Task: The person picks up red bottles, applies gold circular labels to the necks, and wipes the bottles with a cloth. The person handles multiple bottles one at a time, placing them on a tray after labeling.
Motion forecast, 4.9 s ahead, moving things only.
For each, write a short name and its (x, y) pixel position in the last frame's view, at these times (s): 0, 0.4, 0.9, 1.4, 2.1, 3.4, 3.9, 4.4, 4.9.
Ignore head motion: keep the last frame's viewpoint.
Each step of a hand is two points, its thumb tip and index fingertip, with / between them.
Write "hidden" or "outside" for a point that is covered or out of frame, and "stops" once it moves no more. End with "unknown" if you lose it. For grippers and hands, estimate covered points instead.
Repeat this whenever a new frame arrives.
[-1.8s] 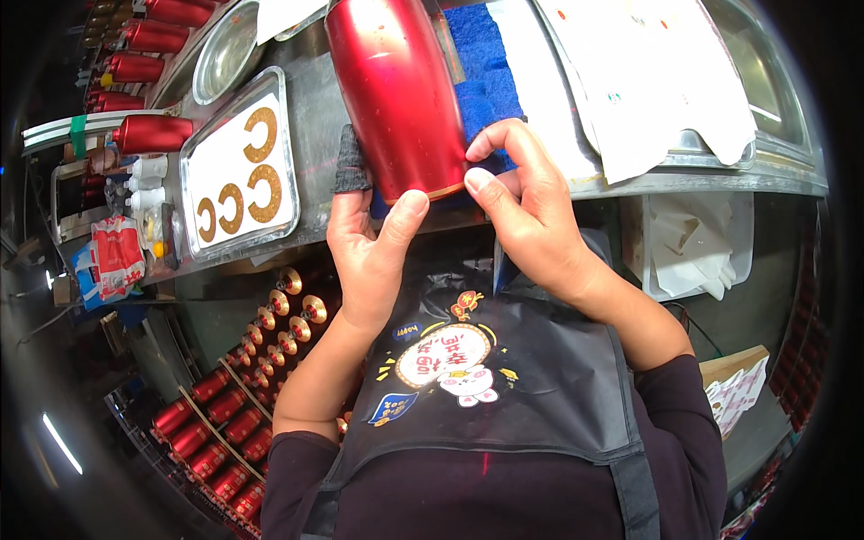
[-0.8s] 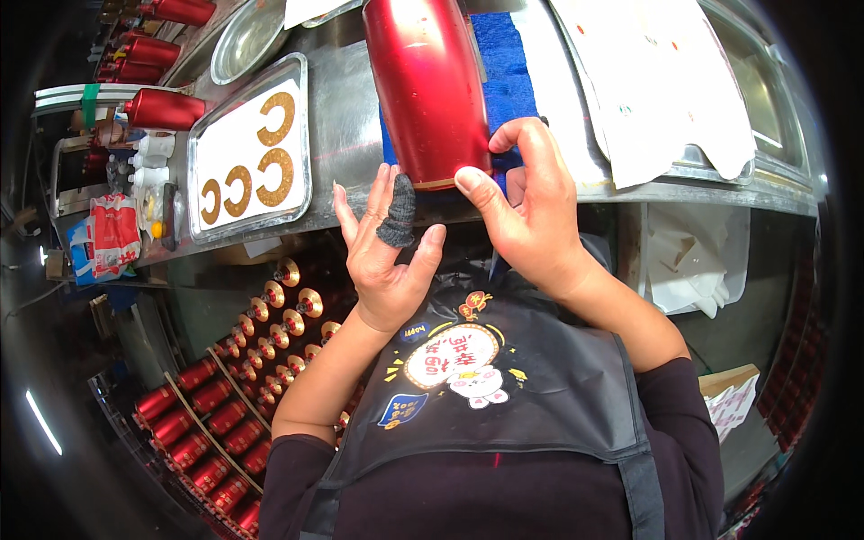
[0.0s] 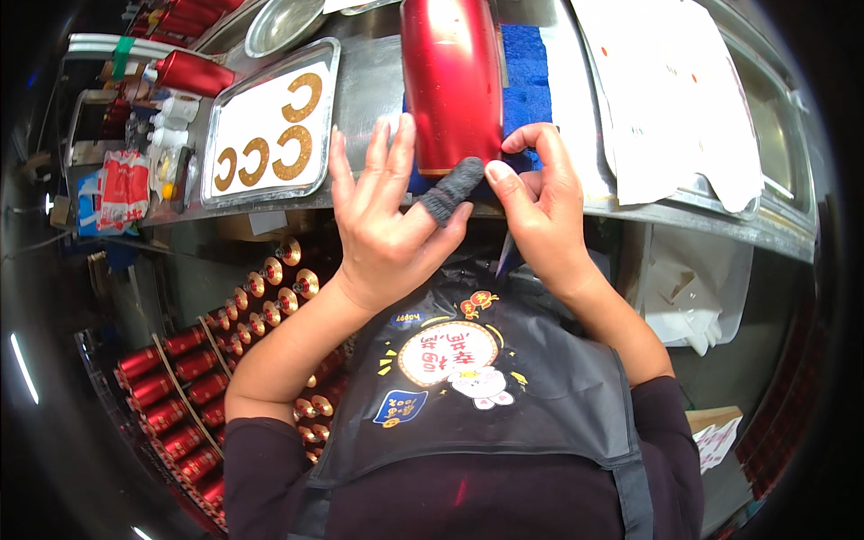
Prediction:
blue squeegee: (508, 251) (512, 196) hidden hidden (678, 113) (690, 30) (729, 36) (572, 52) (566, 96)
gold lettered label decal: hidden hidden hidden hidden (653, 83) outside (558, 73) (470, 81) (466, 87)
left hand: (446, 210)/(456, 171) (467, 185)/(464, 107) (460, 175)/(418, 110) (458, 174)/(452, 112) (471, 187)/(438, 95) (468, 188)/(428, 93) (493, 156)/(491, 70) (437, 129)/(422, 109) (387, 129)/(363, 82)
right hand: (499, 170)/(509, 152) (519, 202)/(504, 171) (505, 215)/(495, 191) (510, 224)/(484, 202) (670, 59)/(672, 51) outside outside outside (496, 141)/(492, 54)

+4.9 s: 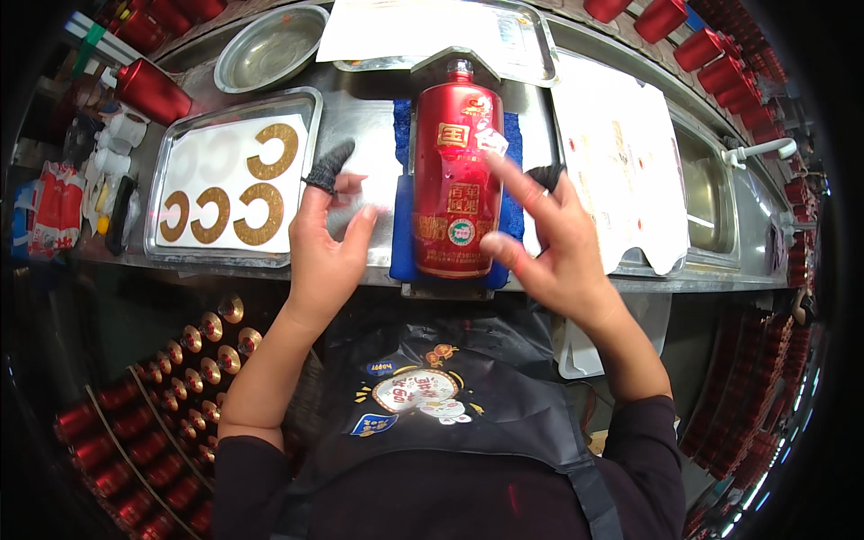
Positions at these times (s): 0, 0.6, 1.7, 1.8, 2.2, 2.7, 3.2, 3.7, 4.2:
blue squeegee: (550, 204) (537, 263) hidden hidden (538, 279) (548, 285) (546, 291) (543, 287) (543, 296)
left hand: (370, 207)/(350, 153) (460, 241)/(448, 158) (453, 241)/(445, 154) (453, 244)/(448, 156) unknown
right hand: (483, 236)/(490, 154) (470, 205)/(471, 112) (471, 217)/(475, 124) (473, 222)/(478, 128) (476, 220)/(483, 122) (493, 210)/(491, 136) (480, 228)/(482, 145) (482, 227)/(480, 141) (476, 236)/(478, 150)

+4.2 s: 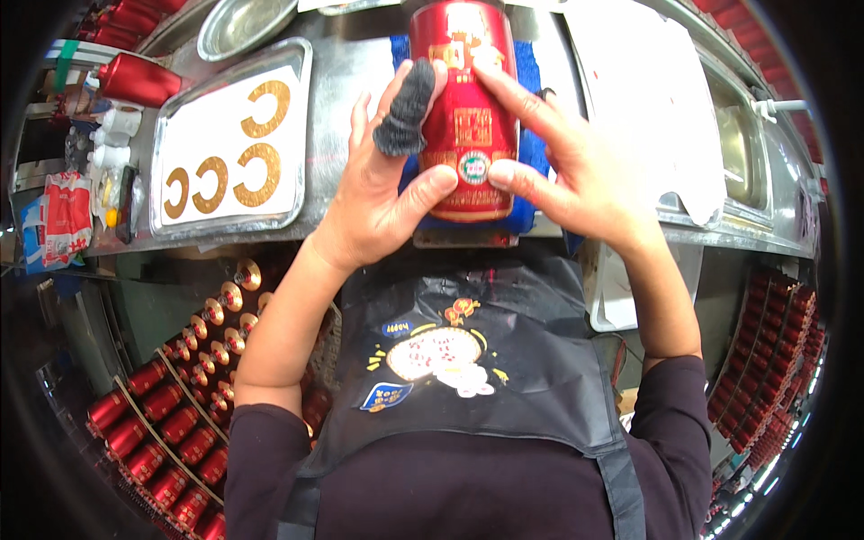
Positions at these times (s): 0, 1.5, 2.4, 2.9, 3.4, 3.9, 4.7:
blue squeegee: (574, 243) (582, 202) (457, 64) outside (526, 49) (429, 235) (511, 188)
gold lettered label decal: (471, 112) (471, 112) (489, 123) (490, 116) (480, 112) (477, 108) (463, 115)
left hand: (455, 180)/(436, 81) (458, 189)/(407, 70) (485, 212)/(407, 92) (484, 206)/(409, 90) (416, 136)/(388, 92) (369, 176)/(360, 123) (491, 219)/(412, 91)
right hand: (493, 174)/(486, 76) (536, 114)/(544, 52) (480, 63)/(428, 35) (535, 7)/outside (521, 71)/(505, 42) (455, 267)/(434, 263) (499, 197)/(520, 168)

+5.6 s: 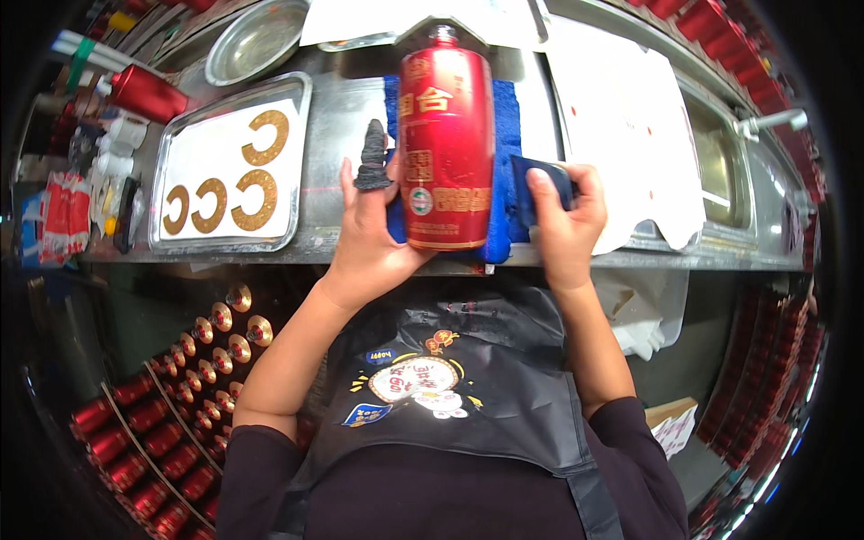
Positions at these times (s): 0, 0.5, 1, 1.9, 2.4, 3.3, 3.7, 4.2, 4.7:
red bottle: (447, 143) (447, 125) (454, 141) (448, 143) (446, 143) (444, 151) (435, 148) (447, 142) (450, 155)
blue squeegee: (537, 186) (424, 230) (547, 209) (495, 248) (494, 53) (453, 276) (501, 196) (492, 193) (478, 108)
gold lettered label decal: (421, 151) (483, 142) (491, 144) (482, 145) (474, 150) (443, 157) (411, 153) (436, 146) (443, 157)
left hand: (453, 242)/(400, 147) (460, 234)/(417, 143) (466, 247)/(450, 194) (456, 266)/(404, 170) (473, 255)/(408, 145) (460, 257)/(412, 150) (444, 261)/(410, 167) (464, 249)/(422, 152) (402, 121)/(406, 109)
right hand: (521, 180)/(537, 176) (443, 244)/(434, 224) (534, 205)/(552, 196) (496, 252)/(480, 243) (489, 91)/(489, 78) (476, 233)/(475, 225) (489, 217)/(503, 208) (492, 167)/(511, 156) (491, 88)/(504, 79)

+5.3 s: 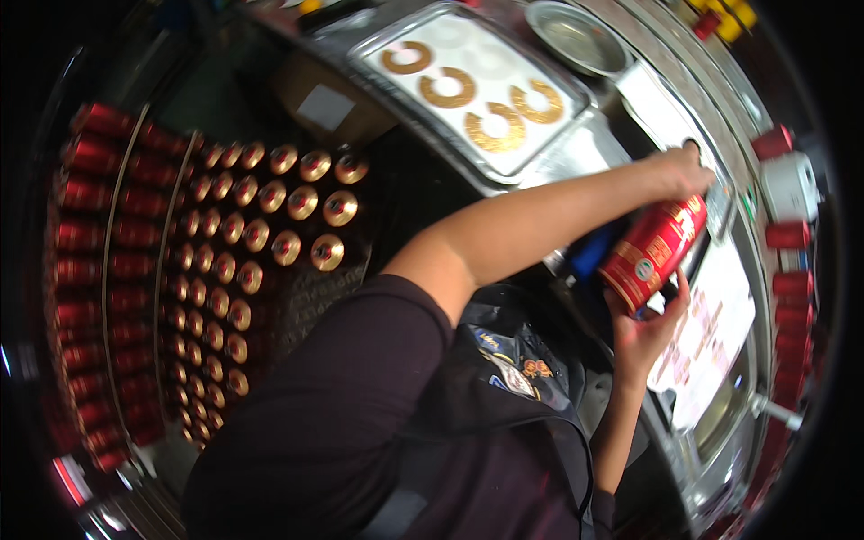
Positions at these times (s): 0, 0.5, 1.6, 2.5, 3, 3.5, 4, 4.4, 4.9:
red bottle: (655, 248) (406, 259) (255, 392) hidden hidden hidden hidden hidden hidden
red bottle: outside outside outside outside outside outside (536, 48) (637, 137) (640, 124)
blue squeegee: hidden hidden hidden hidden (630, 389) (644, 362) (642, 362) (635, 299) (716, 168)
gold lettered label decal: (661, 246) (434, 302) hidden hidden hidden hidden hidden hidden hidden
left hand: (704, 186)/(696, 174) (317, 172)/(319, 130) (242, 397)/(241, 404) (208, 358)/(212, 367) outside outside outside (600, 19)/(631, 65) (644, 169)/(641, 86)
right hand: (613, 300)/(680, 270) (522, 306)/(530, 220) (487, 254)/(486, 206) (513, 310)/(523, 249) (646, 347)/(671, 313) (658, 326)/(678, 299) (649, 308)/(669, 268) (643, 250)/(657, 165) (618, 251)/(657, 197)

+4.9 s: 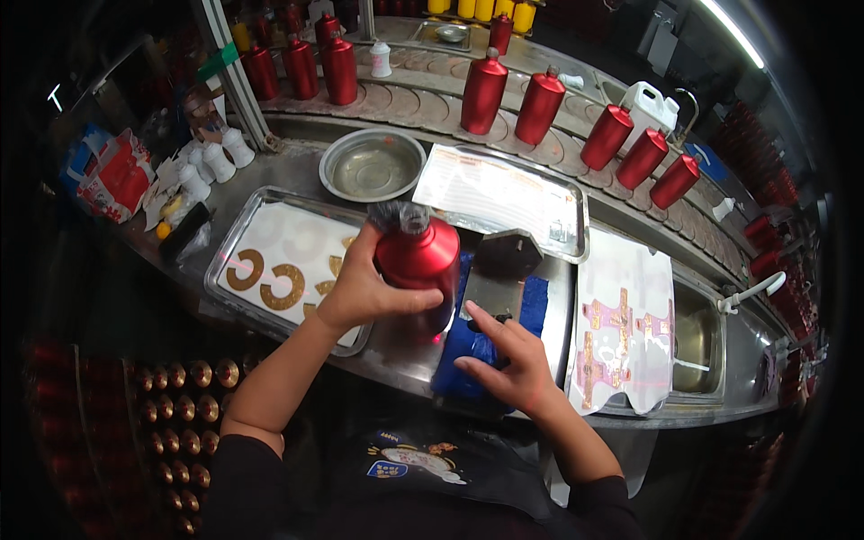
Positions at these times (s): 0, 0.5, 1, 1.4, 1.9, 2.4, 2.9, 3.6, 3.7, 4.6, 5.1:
red bottle: (419, 267) (438, 296) stops
blue squeegee: (535, 220) (553, 131) (584, 141) (615, 159) (638, 171) (494, 98) (319, 149) (580, 238) (615, 290) (477, 378) (383, 420)
red bottle: (339, 70) (339, 70) (418, 73) (449, 83) (271, 117) (225, 168) (218, 165) stops
red bottle: (483, 93) (483, 93) (545, 90) (579, 120) (610, 142) (408, 73) (295, 138) stops
gold C-shaped label: (363, 260) (363, 260) (363, 260) (363, 260) (363, 260) (363, 260) (363, 260) (316, 230) (303, 227) (269, 222) (334, 345)
left hand: (440, 300)/(419, 217) (397, 236)/(393, 162) (433, 32)/(398, 35) (451, 43)/(441, 47) (258, 80)/(254, 83) (211, 126)/(197, 142) (273, 264)/(260, 259) (294, 240)/(265, 214) (285, 236)/(257, 211) (260, 210)/(248, 203) (310, 327)/(293, 283)
right hand: (467, 357)/(475, 301) (529, 96)/(573, 80) (566, 104)/(594, 108) (597, 120)/(622, 119) (623, 131)/(645, 128) (440, 54)/(457, 44) (274, 137)/(310, 104) (555, 177)/(571, 133) (608, 227)/(627, 193) (411, 383)/(404, 347) (363, 366)/(360, 345)

